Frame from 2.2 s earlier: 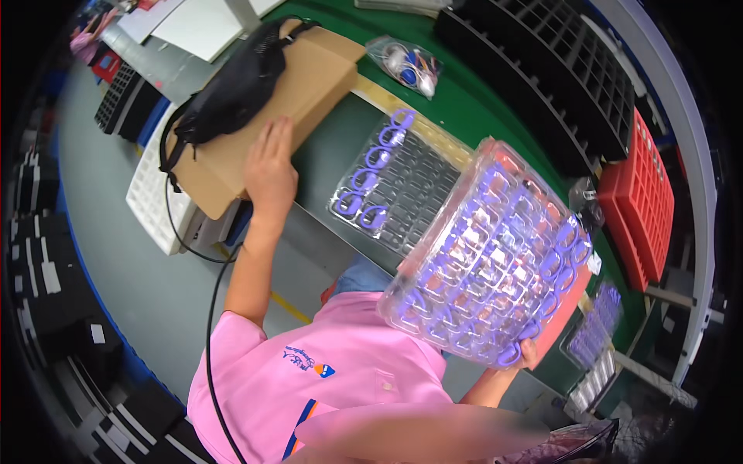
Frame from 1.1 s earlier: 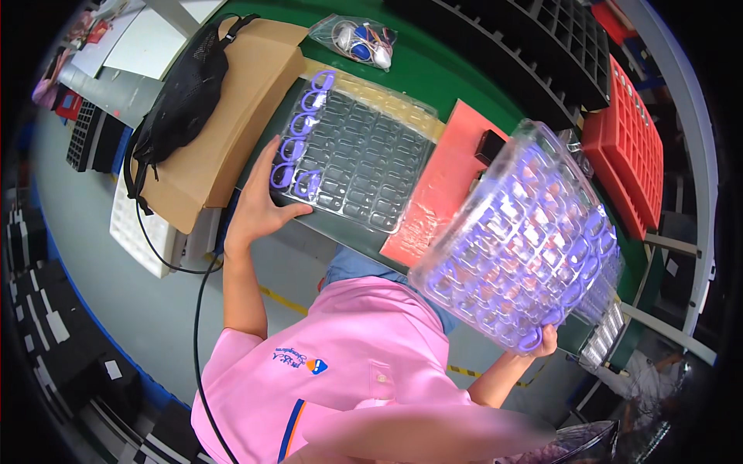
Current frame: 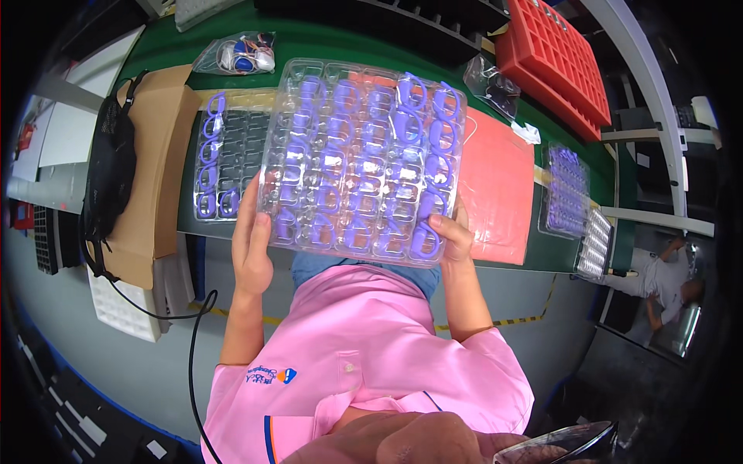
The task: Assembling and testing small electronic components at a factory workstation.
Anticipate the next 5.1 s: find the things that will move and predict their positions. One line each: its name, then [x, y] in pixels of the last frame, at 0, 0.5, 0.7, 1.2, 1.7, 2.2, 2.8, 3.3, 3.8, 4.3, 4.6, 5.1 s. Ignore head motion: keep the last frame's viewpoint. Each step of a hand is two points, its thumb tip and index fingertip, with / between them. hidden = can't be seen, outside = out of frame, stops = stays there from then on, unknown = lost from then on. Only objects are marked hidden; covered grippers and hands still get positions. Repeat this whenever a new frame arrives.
clear tray stack of purple earbuds: [363, 162] [377, 166] [391, 174] [421, 207] [471, 214] [462, 193] [445, 179] [455, 182] [464, 187] [471, 190] [482, 193] [497, 193]
clear tray stack of purple earbuds: [564, 191] [564, 191] [564, 191] [564, 191] [564, 191] [564, 191] [552, 189] [551, 201] [556, 201] [564, 198] [590, 218] [602, 265]
left hand: [260, 214]/[259, 175] [289, 221]/[276, 181] [310, 229]/[294, 180] [314, 250]/[327, 200] [361, 240]/[383, 196] [364, 225]/[385, 181] [339, 214]/[365, 176] [360, 213]/[381, 169] [375, 215]/[392, 166] [390, 212]/[404, 169] [418, 209]/[437, 167] [464, 195]/[478, 178]
right hand: [432, 217]/[424, 166] [452, 229]/[447, 183] [474, 233]/[462, 191] [478, 275]/[473, 214] [533, 274]/[500, 221] [566, 239]/[584, 231] [573, 227]/[575, 226] [562, 240]/[558, 235] [579, 232]/[567, 226] [585, 237]/[581, 227] [605, 266]/[602, 247] [608, 337]/[609, 308]

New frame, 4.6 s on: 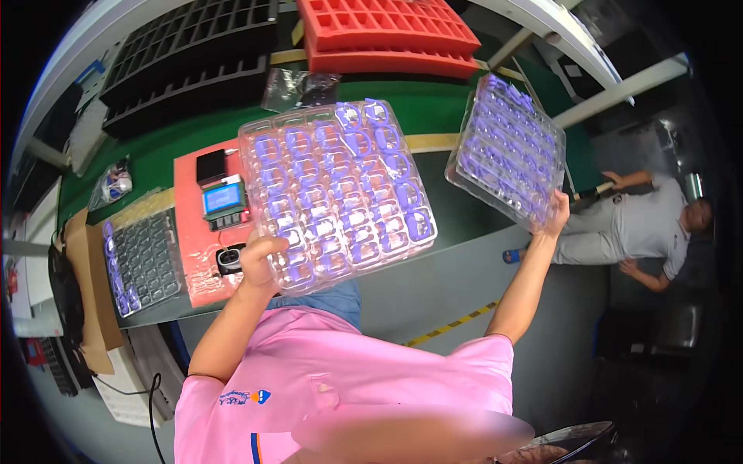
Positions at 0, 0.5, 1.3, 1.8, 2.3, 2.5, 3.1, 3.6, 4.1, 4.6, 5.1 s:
clear tray stack of purple earbuds: [337, 195] [375, 186] [377, 149] [382, 163] [389, 179] stops
clear tray stack of purple earbuds: [509, 153] [541, 187] [449, 184] [339, 165] [172, 201] [137, 224] [106, 259] [106, 254] [108, 256] [119, 256] [110, 256]
purple ear-hook earbud: hidden hidden hidden hidden hidden hidden [82, 236] [82, 236] [82, 236] [100, 230] [108, 226]
left hand: [278, 245]/[291, 194] [340, 208]/[350, 182] [376, 194]/[360, 174] [255, 255]/[267, 201] [140, 242]/[140, 215] [113, 265]/[115, 236] [91, 292]/[94, 266] [85, 272]/[88, 259] [89, 267]/[91, 257] [99, 268]/[101, 261] [97, 270]/[87, 265]
right hand: [557, 191]/[543, 175] [596, 262]/[579, 229] [503, 277]/[492, 234] [378, 247]/[374, 208] [187, 269]/[202, 234] [166, 293]/[176, 256] [145, 259]/[151, 231] [150, 274]/[152, 244] [152, 279]/[155, 248] [124, 229]/[128, 213] [138, 216]/[141, 208]

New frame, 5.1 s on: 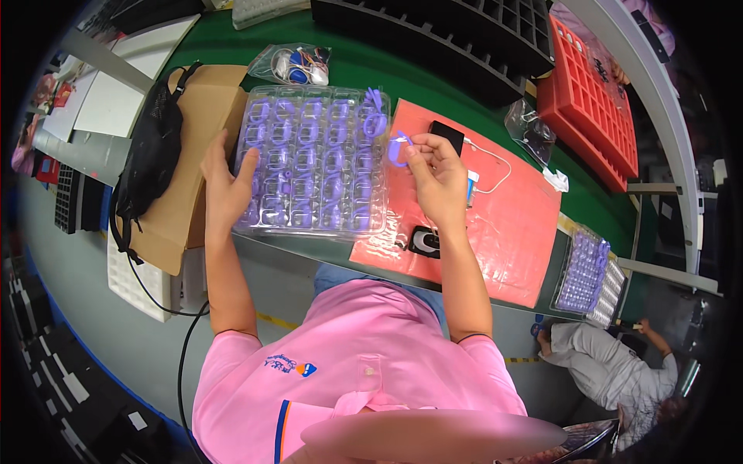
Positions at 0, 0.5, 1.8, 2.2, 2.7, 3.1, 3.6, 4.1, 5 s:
purple ear-hook earbud: [399, 150] [393, 153] [372, 164] stops
clear zip bag with black parts: [531, 131] [531, 131] [531, 131] [536, 137] [583, 149] [544, 279] [512, 278] [512, 286] [520, 301]
left hand: [252, 153]/[230, 134] [274, 151]/[266, 128] [363, 90]/[346, 87] [439, 118]/[428, 117] [543, 159]/[537, 162] [573, 239]/[562, 253] [525, 303]/[512, 311] [499, 293]/[483, 298] [484, 260]/[496, 253]
right hand: [409, 149]/[411, 139] [398, 149]/[401, 142] [507, 124]/[508, 118] [502, 107]/[511, 114] [608, 161]/[609, 165] [571, 263]/[578, 265] [518, 312]/[526, 305] [534, 292]/[541, 285] [551, 315]/[550, 306]

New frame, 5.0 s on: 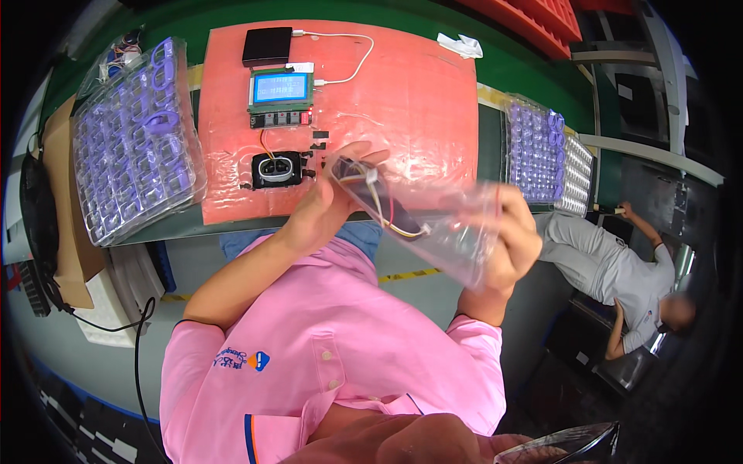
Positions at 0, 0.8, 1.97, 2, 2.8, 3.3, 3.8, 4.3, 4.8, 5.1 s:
clear zip bag with black parts: [412, 215] [405, 182] [377, 158] [378, 156] [369, 152] [384, 145] [362, 153] [356, 140] [366, 120] [389, 159]
black earbud case with colored wires: [374, 195] [386, 188] [363, 166] [364, 164] [368, 168] [479, 184] [571, 195] [634, 196] [490, 207] [475, 205]
left hand: [339, 170]/[366, 154] [354, 154]/[368, 141] [344, 147]/[342, 121] [344, 146]/[341, 120] [334, 138]/[323, 102] [333, 120]/[342, 99] [334, 129]/[346, 115] [319, 125]/[336, 121] [337, 126]/[326, 94] [348, 184]/[338, 122]
right hand: [473, 227]/[463, 214] [449, 206]/[433, 192] [398, 197]/[404, 172] [397, 196]/[405, 171] [400, 196]/[409, 170] [526, 201]/[508, 164] [617, 232]/[603, 180] [665, 235]/[662, 191] [496, 176]/[491, 137] [477, 172]/[474, 158]

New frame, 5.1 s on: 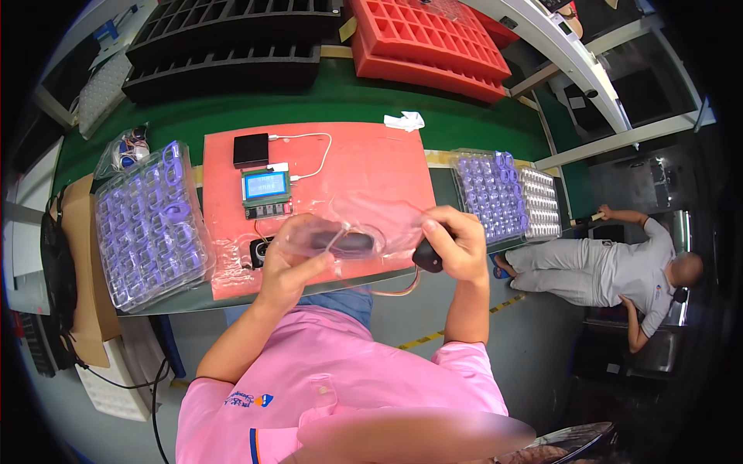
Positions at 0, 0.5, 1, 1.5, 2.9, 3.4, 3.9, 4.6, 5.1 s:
clear zip bag with black parts: [354, 232] [376, 266] [391, 88] [422, 84] stops
black earbud case with colored wires: [430, 253] [429, 281] [451, 108] [462, 99] [347, 249] [331, 250] [321, 242] stops
tester with blue LCD screen: [266, 190] [266, 190] [266, 190] [266, 190] [266, 190] [266, 190] [268, 188] [271, 199] [275, 205]
left hand: [324, 255]/[311, 210] [350, 289]/[347, 250] [274, 249]/[260, 237] [244, 256]/[236, 249] [342, 276]/[335, 247] [322, 271]/[319, 239] [259, 214]/[250, 179] [260, 221]/[257, 178] [259, 224]/[258, 189]
right hand: [422, 225]/[417, 215] [422, 259]/[421, 255] [448, 69]/[437, 79] [462, 68]/[468, 70] [365, 202]/[373, 191] [331, 209]/[322, 194] [327, 205]/[326, 198] [315, 158]/[318, 155] [276, 174]/[277, 172]

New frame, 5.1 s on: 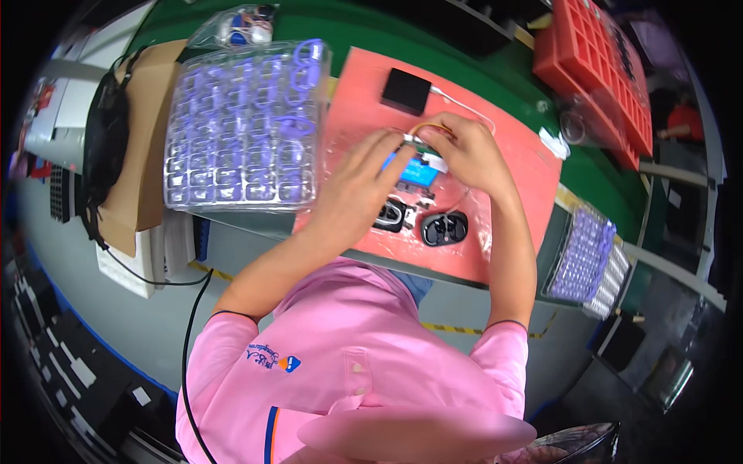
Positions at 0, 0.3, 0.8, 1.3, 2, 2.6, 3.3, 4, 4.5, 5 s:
tester with blue LCD screen: [414, 171] [418, 170] [411, 156] [412, 170] [416, 170] [415, 185] [412, 185] [417, 149] [407, 143] [415, 153]
black wired case with white oval rim: [390, 215] [390, 215] [390, 215] [390, 215] [390, 215] [390, 215] [390, 215] [371, 214] [381, 234] [636, 254]
left hand: [384, 179]/[404, 143] [388, 181]/[410, 144] [388, 182]/[398, 125] [391, 195]/[410, 139] [389, 193]/[409, 138] [377, 191]/[408, 161] [379, 193]/[407, 167] [385, 161]/[416, 126] [377, 156]/[408, 111] [385, 168]/[412, 116]
right hand: [424, 133]/[423, 129] [450, 120]/[448, 117] [488, 172]/[485, 167] [463, 160]/[472, 142] [471, 154]/[470, 152] [446, 153]/[444, 145] [434, 154]/[432, 148] [369, 233]/[372, 195] [370, 247]/[373, 210] [627, 248]/[651, 229]

